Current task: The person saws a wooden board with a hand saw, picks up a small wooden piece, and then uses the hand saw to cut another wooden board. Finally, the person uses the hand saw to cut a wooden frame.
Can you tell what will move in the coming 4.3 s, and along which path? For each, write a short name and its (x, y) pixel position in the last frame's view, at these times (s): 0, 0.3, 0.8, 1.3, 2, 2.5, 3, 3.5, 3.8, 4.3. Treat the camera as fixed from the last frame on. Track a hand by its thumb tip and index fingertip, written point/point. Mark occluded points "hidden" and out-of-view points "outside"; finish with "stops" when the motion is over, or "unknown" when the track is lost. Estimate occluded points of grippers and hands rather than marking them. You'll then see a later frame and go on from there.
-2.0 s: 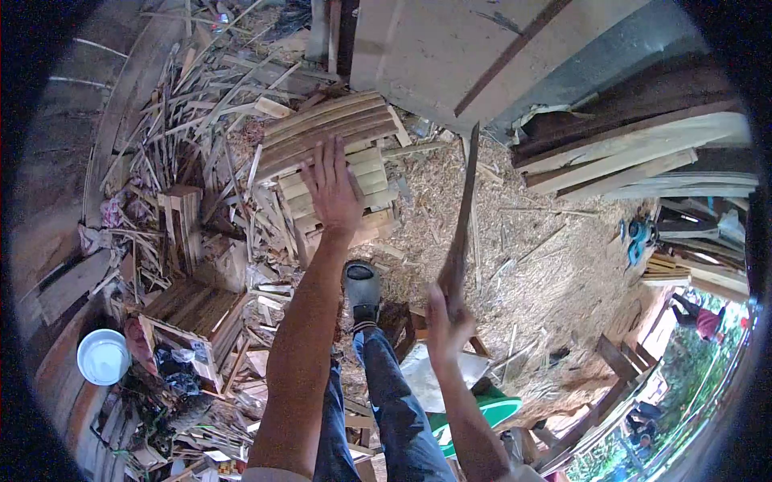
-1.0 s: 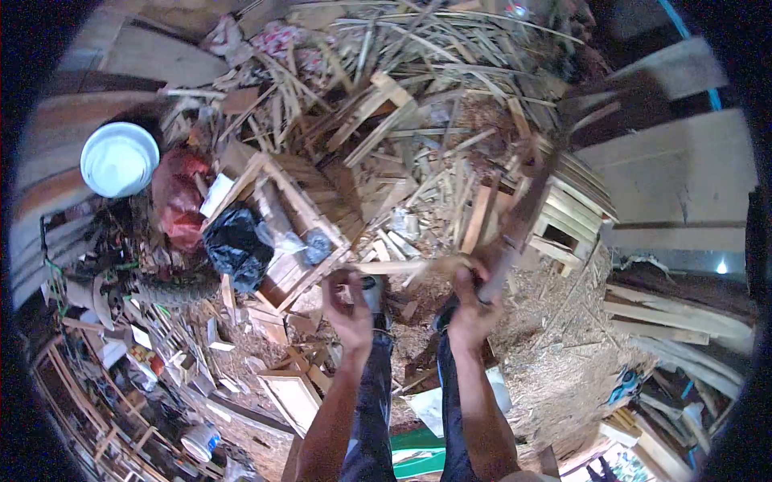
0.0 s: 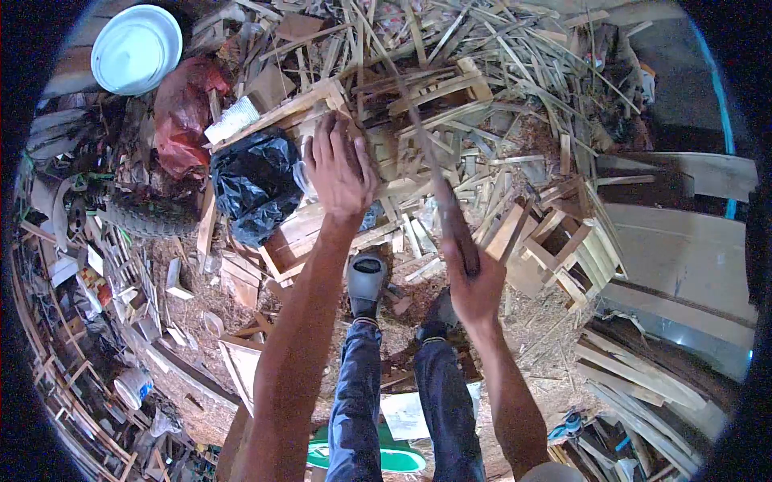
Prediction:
hand saw with wooden handle: (432, 166) (433, 231) (419, 220) (401, 190) (418, 229) (412, 225) (410, 230) (403, 209) stops
short pale wooden slat: (384, 189) (382, 190) (382, 190) (379, 194) (375, 198) (364, 197) stops
left hand: (355, 135)/(337, 114) (348, 137)/(325, 117) (347, 139)/(316, 113) (353, 145)/(316, 113) (379, 197)/(374, 168) (385, 199)/(357, 146) (397, 190)/(350, 126) (394, 184)/(351, 124) stops
right hand: (443, 240)/(453, 259) (450, 317)/(454, 331) (431, 289)/(440, 320) (410, 267)/(414, 274) (424, 305)/(430, 326) (420, 308)/(428, 321) (415, 300)/(419, 311) (411, 280)/(417, 302) (411, 292)/(415, 298) (410, 294)/(412, 300)

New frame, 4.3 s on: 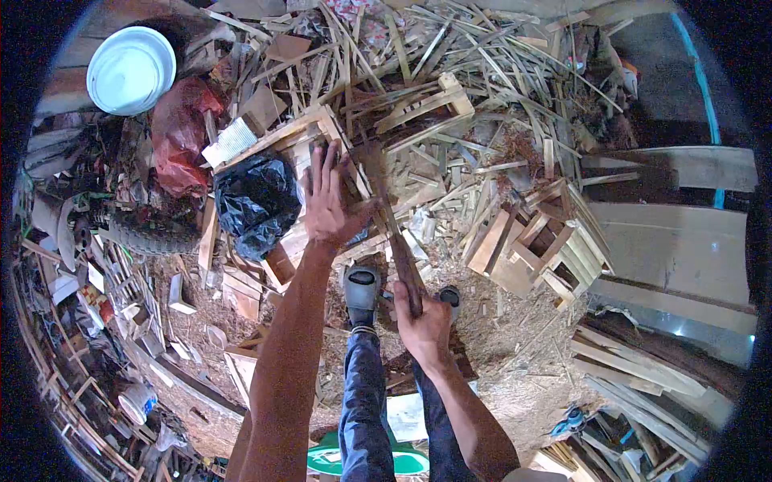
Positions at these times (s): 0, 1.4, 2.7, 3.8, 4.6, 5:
hand saw with wooden handle: (391, 227) (409, 281) (381, 202) (378, 195) (411, 265) (415, 259)
left hand: (379, 200)/(343, 151) (379, 199)/(345, 152) (380, 201)/(346, 156) (382, 202)/(345, 157) (358, 188)/(332, 157) (344, 171)/(320, 149)
right hand: (401, 300)/(403, 305) (413, 340)/(414, 330) (395, 271)/(401, 271) (401, 269)/(403, 258) (430, 345)/(440, 340) (430, 344)/(443, 344)

